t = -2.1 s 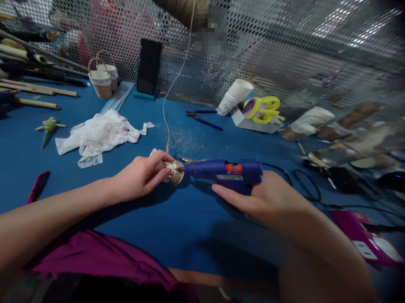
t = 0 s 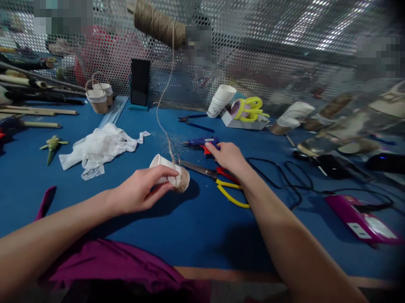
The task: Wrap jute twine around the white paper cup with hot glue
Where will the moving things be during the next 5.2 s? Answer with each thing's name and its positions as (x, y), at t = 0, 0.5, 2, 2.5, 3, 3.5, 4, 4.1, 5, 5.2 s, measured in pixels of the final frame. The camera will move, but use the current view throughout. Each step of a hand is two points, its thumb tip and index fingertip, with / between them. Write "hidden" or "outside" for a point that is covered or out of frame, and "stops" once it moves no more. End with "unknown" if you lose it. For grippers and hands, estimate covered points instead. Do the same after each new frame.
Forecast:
twine-wrapped white paper cup: (173, 175) (178, 187) (174, 187) (176, 187) (177, 187) (175, 187) (177, 190) (177, 190) (171, 178) (165, 168)
jute twine strand: (166, 136) (177, 145) (177, 142) (176, 143) (177, 141) (177, 142) (174, 142) (173, 142) (171, 136) (163, 130)
left hand: (168, 183)/(176, 177) (173, 197)/(182, 192) (173, 184)/(176, 172) (172, 187)/(177, 175) (172, 188)/(178, 177) (171, 185)/(177, 174) (172, 189)/(178, 179) (172, 189)/(178, 179) (170, 170)/(170, 163) (163, 160)/(164, 155)
right hand: (206, 144)/(211, 154) (179, 159)/(175, 159) (185, 160)/(187, 162) (181, 162)/(183, 166) (178, 166)/(181, 171) (182, 161)/(184, 165) (180, 163)/(182, 167) (179, 163)/(182, 169) (180, 156)/(179, 163) (181, 158)/(182, 169)

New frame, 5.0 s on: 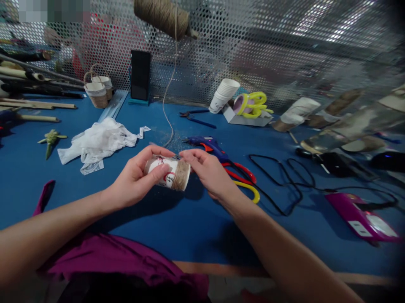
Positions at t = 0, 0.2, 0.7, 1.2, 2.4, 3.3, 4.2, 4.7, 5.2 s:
twine-wrapped white paper cup: (171, 173) (165, 164) (168, 165) (165, 169) (164, 171) stops
blue hot glue gun: (209, 144) (209, 144) (209, 144) (206, 142) (228, 142) (215, 165) stops
jute twine strand: (171, 130) (164, 125) (164, 122) (165, 122) (165, 123) (164, 127) stops
left hand: (170, 165)/(171, 158) (164, 155)/(165, 150) (167, 159)/(171, 150) (164, 157)/(166, 159) (164, 157)/(165, 162) stops
right hand: (181, 152)/(179, 158) (182, 153)/(183, 165) (178, 167)/(185, 172) (209, 141)/(210, 145) (210, 158)/(211, 161) (201, 177)/(200, 176) (203, 178)/(208, 186) stops

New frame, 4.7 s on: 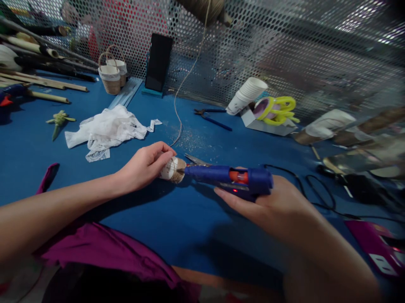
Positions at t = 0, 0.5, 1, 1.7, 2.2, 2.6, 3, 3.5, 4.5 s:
blue hot glue gun: (234, 178) (233, 175) (233, 172) (231, 168) (231, 168) (231, 170) (232, 172) (228, 180) (233, 175)
right hand: (216, 185)/(223, 195) (216, 184)/(222, 193) (216, 182)/(215, 183) (214, 179)/(217, 182) (212, 178)/(215, 182) (212, 179)/(213, 181) (215, 181)/(216, 186) (214, 184)/(213, 191) (215, 184)/(216, 189)

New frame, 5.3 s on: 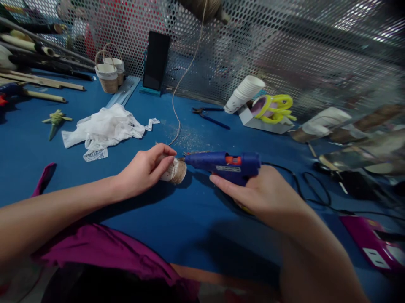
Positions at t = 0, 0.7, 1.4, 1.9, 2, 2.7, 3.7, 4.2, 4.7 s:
twine-wrapped white paper cup: (173, 171) (173, 171) (172, 170) (170, 169) (170, 169) (173, 170) (173, 164) (179, 178) (179, 180)
blue hot glue gun: (228, 164) (225, 162) (232, 168) (231, 174) (231, 176) (231, 166) (228, 137) (222, 142) (222, 142)
jute twine strand: (178, 121) (180, 121) (180, 120) (179, 121) (179, 121) (179, 121) (178, 119) (178, 121) (180, 130)
left hand: (173, 158)/(174, 157) (172, 158)/(174, 156) (172, 157)/(173, 157) (170, 156)/(171, 155) (170, 156)/(172, 156) (172, 157)/(173, 156) (172, 160)/(175, 135) (179, 179)/(188, 143) (181, 176)/(183, 140)
right hand: (211, 175)/(218, 182) (211, 172)/(217, 184) (211, 179)/(211, 178) (214, 182)/(218, 191) (214, 183)/(210, 188) (212, 176)/(213, 179) (223, 141)/(227, 153) (189, 152)/(185, 157) (190, 156)/(193, 160)

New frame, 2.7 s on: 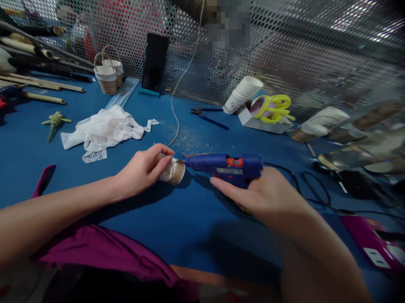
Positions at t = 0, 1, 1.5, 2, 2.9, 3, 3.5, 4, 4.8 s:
twine-wrapped white paper cup: (171, 171) (172, 164) (178, 178) (178, 181) (177, 184) (178, 184) (178, 184) (180, 184) (181, 184)
blue hot glue gun: (229, 166) (227, 137) (220, 146) stops
jute twine strand: (177, 122) (176, 120) (176, 121) (178, 131) (191, 130) stops
left hand: (171, 158)/(172, 157) (170, 160)/(173, 135) (178, 180)/(186, 143) (180, 176)/(182, 140) (180, 175)/(184, 144) (181, 175)/(184, 143) (180, 174)/(184, 144) (181, 177)/(189, 147) (179, 180)/(192, 151)
right hand: (211, 177)/(212, 179) (222, 141)/(226, 153) (188, 153)/(184, 157) (189, 156)/(191, 160) (190, 156)/(191, 152) (191, 157)/(192, 152) (191, 157)/(192, 153) (187, 160)/(188, 155) (186, 161)/(185, 159)

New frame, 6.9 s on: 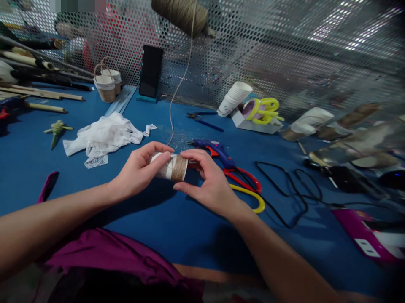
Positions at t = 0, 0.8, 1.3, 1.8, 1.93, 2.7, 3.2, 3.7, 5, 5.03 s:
blue hot glue gun: (215, 147) (215, 147) (215, 147) (215, 147) (216, 144) (230, 150) (221, 164) stops
right hand: (172, 186)/(180, 157) (175, 175)/(179, 158) (183, 164)/(185, 153) (217, 156)/(218, 154) (219, 155)/(223, 145) (214, 163)/(215, 171) (205, 174)/(206, 176) (206, 176)/(206, 180) (205, 176)/(214, 185) (205, 175)/(213, 184)

